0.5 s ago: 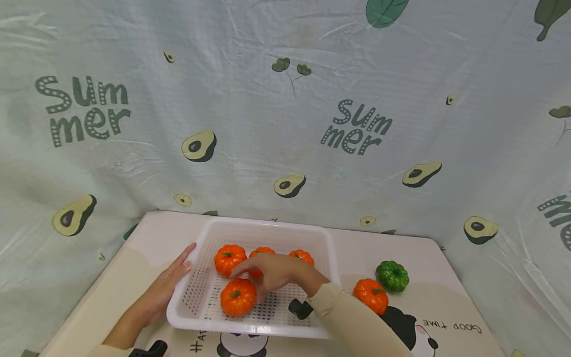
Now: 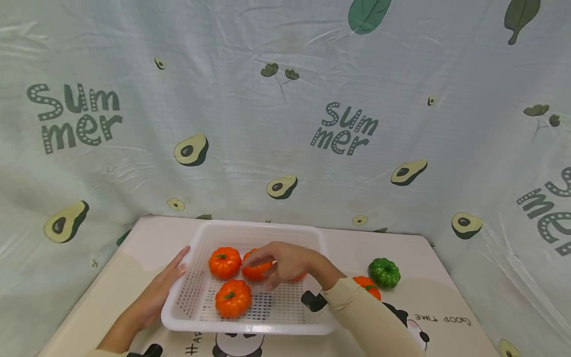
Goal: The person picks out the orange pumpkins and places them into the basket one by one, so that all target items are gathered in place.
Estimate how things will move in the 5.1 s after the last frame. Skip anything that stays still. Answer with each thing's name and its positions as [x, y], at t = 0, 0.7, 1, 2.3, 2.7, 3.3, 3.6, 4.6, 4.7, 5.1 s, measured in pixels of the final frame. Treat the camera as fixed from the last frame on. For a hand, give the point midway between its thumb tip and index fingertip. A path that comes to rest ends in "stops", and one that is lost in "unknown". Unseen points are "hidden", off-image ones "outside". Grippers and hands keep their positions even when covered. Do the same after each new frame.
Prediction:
right hand: [251, 279] [277, 271] [285, 269] [336, 266] [354, 274] [357, 289] [357, 291] [358, 289] stops

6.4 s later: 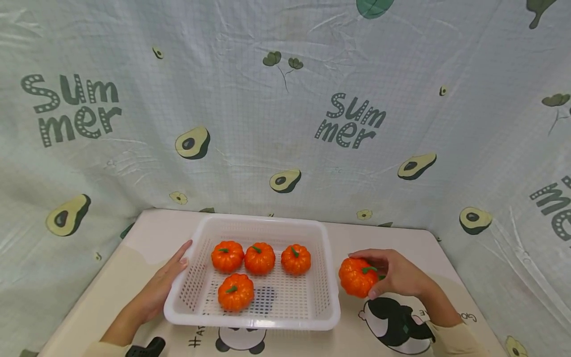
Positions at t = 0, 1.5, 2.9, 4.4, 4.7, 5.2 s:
orange pumpkin: [358, 277] [332, 276] [305, 279] [292, 284] [287, 281] [282, 282]
right hand: [353, 275] [328, 273] [301, 277] [288, 284] [282, 280] [278, 281]

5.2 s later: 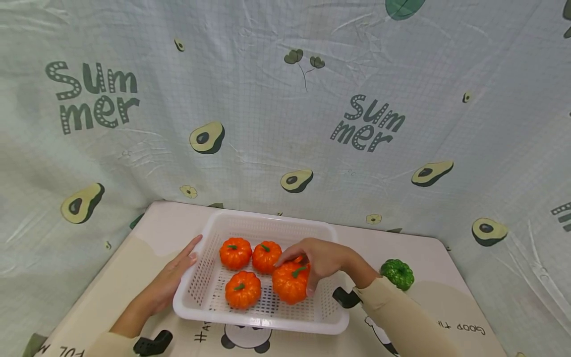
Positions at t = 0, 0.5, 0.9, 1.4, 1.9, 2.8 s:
orange pumpkin: [291, 283] [287, 286] [284, 290] stops
right hand: [287, 282] [282, 286] [280, 288] stops

